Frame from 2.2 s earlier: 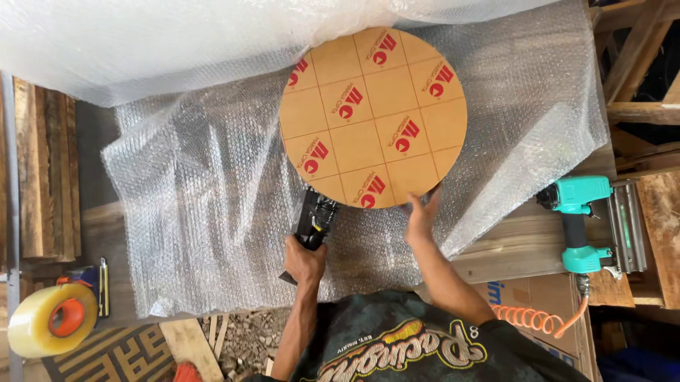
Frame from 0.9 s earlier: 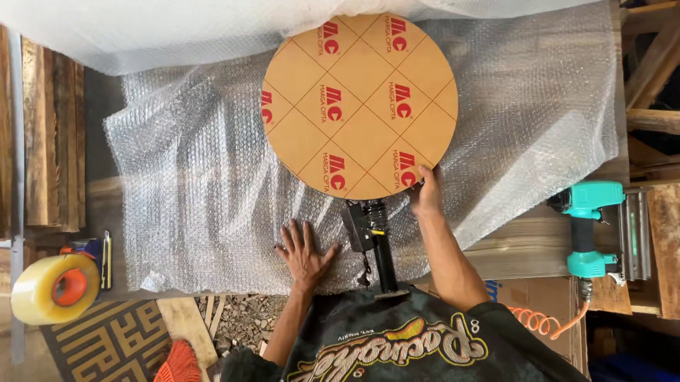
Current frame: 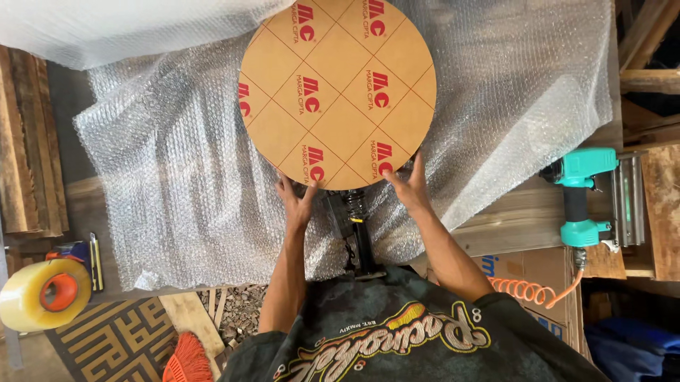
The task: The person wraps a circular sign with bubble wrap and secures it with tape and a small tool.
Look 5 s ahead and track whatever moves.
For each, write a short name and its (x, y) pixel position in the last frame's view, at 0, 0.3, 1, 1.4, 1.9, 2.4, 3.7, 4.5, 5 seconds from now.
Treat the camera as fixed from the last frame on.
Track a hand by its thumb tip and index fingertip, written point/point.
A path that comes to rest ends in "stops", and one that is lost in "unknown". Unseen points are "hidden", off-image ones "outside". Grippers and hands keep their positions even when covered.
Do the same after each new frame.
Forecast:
round sign with tan paper face and black bracket: (337, 90) (338, 90) (337, 69) (330, 56) (330, 56) (328, 57) (330, 65) stops
bubble wrap sheet: (242, 159) (242, 159) (242, 159) (242, 159) (242, 159) (242, 159) (259, 186) (268, 160) (260, 150)
left hand: (314, 182)/(278, 169) (324, 194)/(291, 174) (318, 190)/(297, 171) (317, 191)/(302, 172) (319, 193)/(309, 178) (330, 210)/(320, 196) (342, 251)/(335, 232) (344, 244)/(335, 248) (308, 226)/(280, 221)
right hand: (389, 176)/(414, 150) (356, 219)/(373, 194) (347, 204)/(352, 188) (342, 186)/(347, 171) (342, 183)/(351, 167) (354, 234)/(363, 202) (381, 244)/(380, 237) (371, 238)/(375, 240) (372, 222)/(374, 218)

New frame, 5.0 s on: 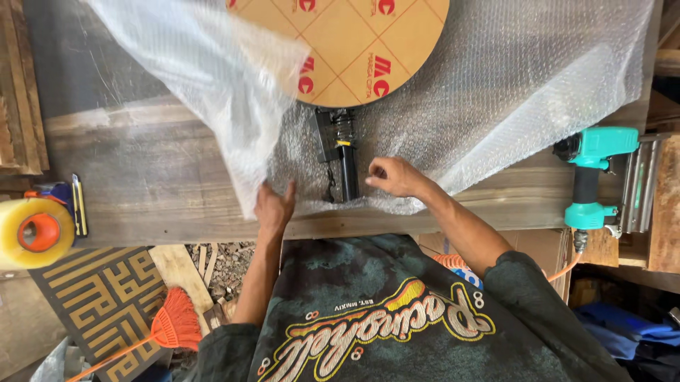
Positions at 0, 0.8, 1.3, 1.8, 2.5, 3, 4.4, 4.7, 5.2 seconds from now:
bubble wrap sheet: (255, 95) (200, 73) stops
left hand: (302, 182)/(272, 175) (298, 123)/(257, 108) (334, 80)/(306, 38) outside outside outside outside outside outside
right hand: (370, 182)/(372, 178) (366, 113)/(380, 81) (350, 61)/(366, 27) outside outside outside outside outside outside

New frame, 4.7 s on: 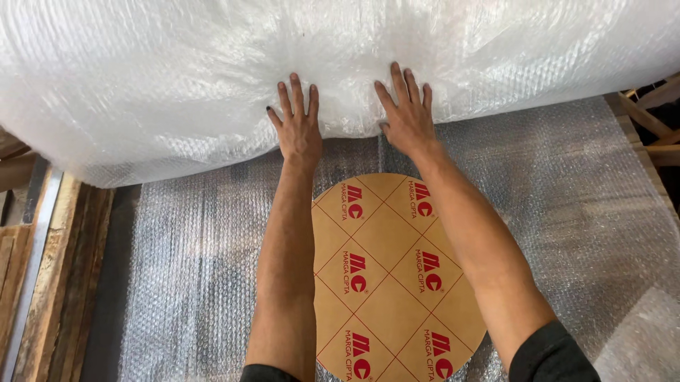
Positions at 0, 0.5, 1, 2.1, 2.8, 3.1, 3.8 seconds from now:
large bubble wrap roll: (340, 53) (350, 53) (352, 47) (223, 168) stops
left hand: (300, 127)/(311, 83) (300, 127)/(313, 77) (312, 141)/(317, 100) (302, 345)/(259, 332) outside outside outside
right hand: (381, 126)/(376, 80) (390, 156)/(390, 112) (389, 161)/(387, 123) (413, 273)/(422, 227) outside outside outside

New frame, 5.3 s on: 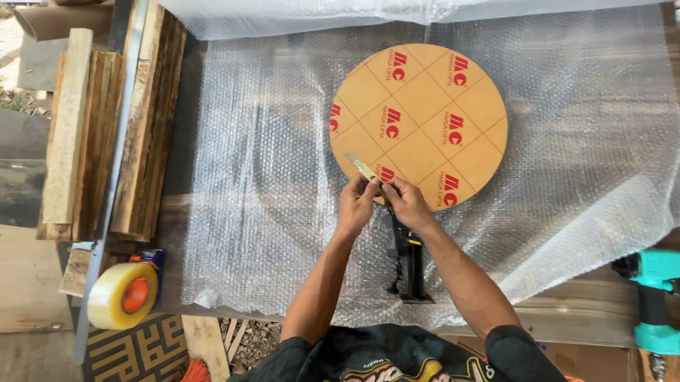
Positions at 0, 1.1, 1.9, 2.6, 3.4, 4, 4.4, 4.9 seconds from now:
pale yellow utility knife: (367, 173) (265, 50) (250, 48) (229, 39) (272, 36) (340, 33) (376, 36) (417, 39)
left hand: (378, 177)/(380, 182) (248, 73)/(231, 63) (253, 66)/(222, 47) (248, 62)/(220, 45) (254, 60)/(222, 47) (260, 69)/(234, 52) (348, 70)/(338, 47) (350, 75)/(339, 54)
right hand: (384, 185)/(382, 196) (273, 55)/(275, 54) (258, 51)/(258, 47) (243, 42)/(233, 35) (282, 36)/(275, 35) (345, 18)/(344, 21) (374, 22)/(374, 29) (422, 25)/(425, 36)

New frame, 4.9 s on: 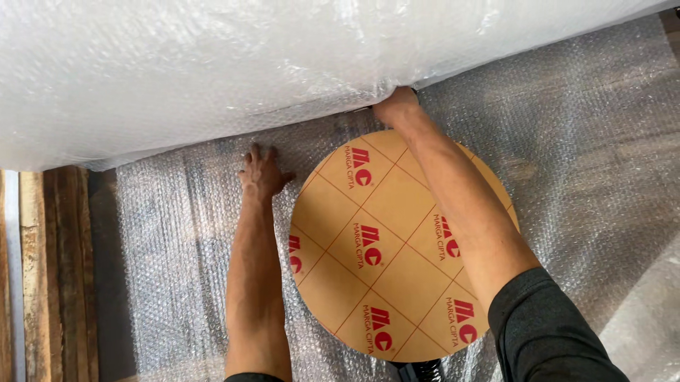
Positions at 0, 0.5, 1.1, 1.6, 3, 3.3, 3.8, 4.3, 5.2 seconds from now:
bubble wrap sheet: (292, 318) (292, 318) (292, 318) (292, 318) (292, 318) (292, 318) (550, 224) (561, 231) (316, 349)
pale yellow utility knife: (367, 108) (412, 95) (482, 85) (544, 74) (672, 42) outside outside outside (586, 160)
left hand: (295, 176)/(276, 152) (293, 173)/(274, 152) (488, 130)/(473, 102) (566, 130)/(536, 92) (610, 150)/(600, 101) (601, 152)/(603, 95) (605, 113)/(623, 91) (604, 115)/(617, 101) (527, 182)/(524, 145)
right hand: (368, 93)/(375, 101) (431, 84)/(428, 93) (515, 78)/(500, 86) (579, 65)/(560, 73) outside outside outside outside (584, 175)/(590, 171)

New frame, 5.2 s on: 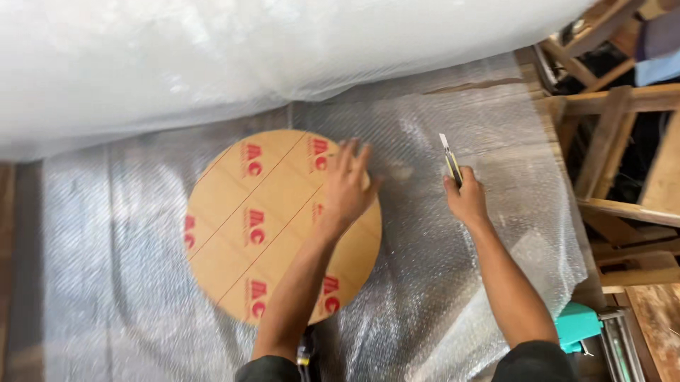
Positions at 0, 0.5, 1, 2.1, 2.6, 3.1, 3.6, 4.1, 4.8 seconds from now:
bubble wrap sheet: (398, 244) (398, 244) (398, 244) (192, 311) (179, 323) (171, 311) (191, 295) (165, 312) (163, 275)
pale yellow utility knife: (453, 166) (320, 244) (133, 331) (62, 365) (74, 371) stops
left hand: (379, 177)/(368, 145) (196, 319)/(168, 315) outside outside outside (78, 377)/(64, 372) (89, 375)/(78, 377) (58, 328)/(38, 324) (79, 192)/(68, 175)
right hand: (446, 177)/(453, 175) (317, 264)/(311, 272) (96, 372)/(96, 356) outside outside (65, 355)/(67, 328) (93, 354)/(92, 336) (54, 325)/(54, 304) (50, 177)/(52, 161)

